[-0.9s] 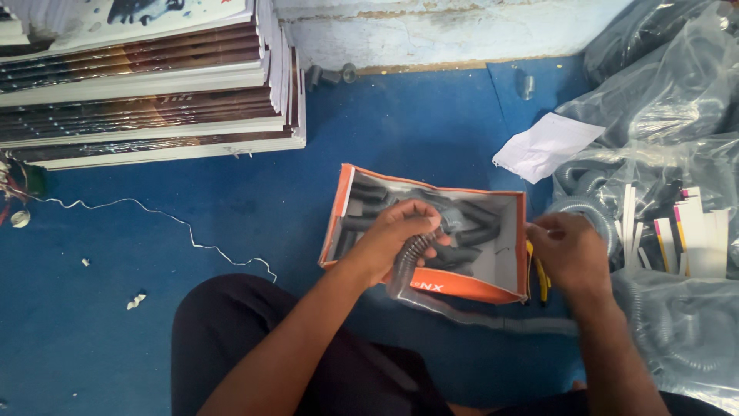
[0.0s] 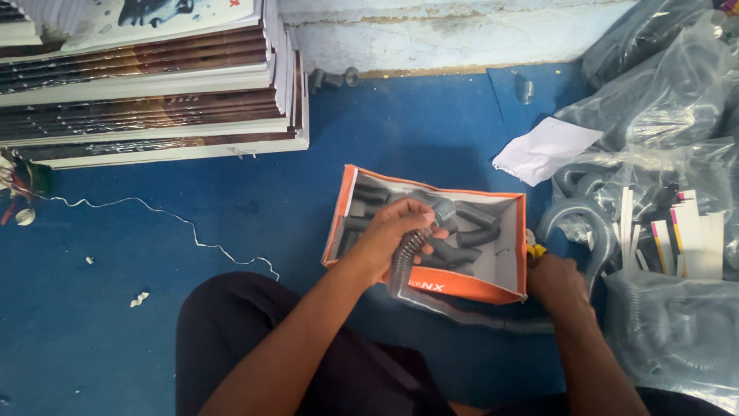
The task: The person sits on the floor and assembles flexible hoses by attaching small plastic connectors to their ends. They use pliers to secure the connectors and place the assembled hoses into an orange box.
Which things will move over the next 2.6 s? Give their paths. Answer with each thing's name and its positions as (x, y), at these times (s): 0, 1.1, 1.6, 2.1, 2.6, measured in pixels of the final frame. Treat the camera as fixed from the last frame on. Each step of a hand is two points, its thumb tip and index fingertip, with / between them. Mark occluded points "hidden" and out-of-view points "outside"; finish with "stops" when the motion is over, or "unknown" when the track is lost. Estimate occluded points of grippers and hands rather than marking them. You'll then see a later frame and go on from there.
yellow and black pliers: (536, 251) (474, 240) (469, 242) (460, 246) (498, 232)
right hand: (523, 266)/(537, 269) (483, 265)/(488, 245) (477, 266)/(480, 244) (460, 263)/(472, 255) (491, 247)/(504, 242)

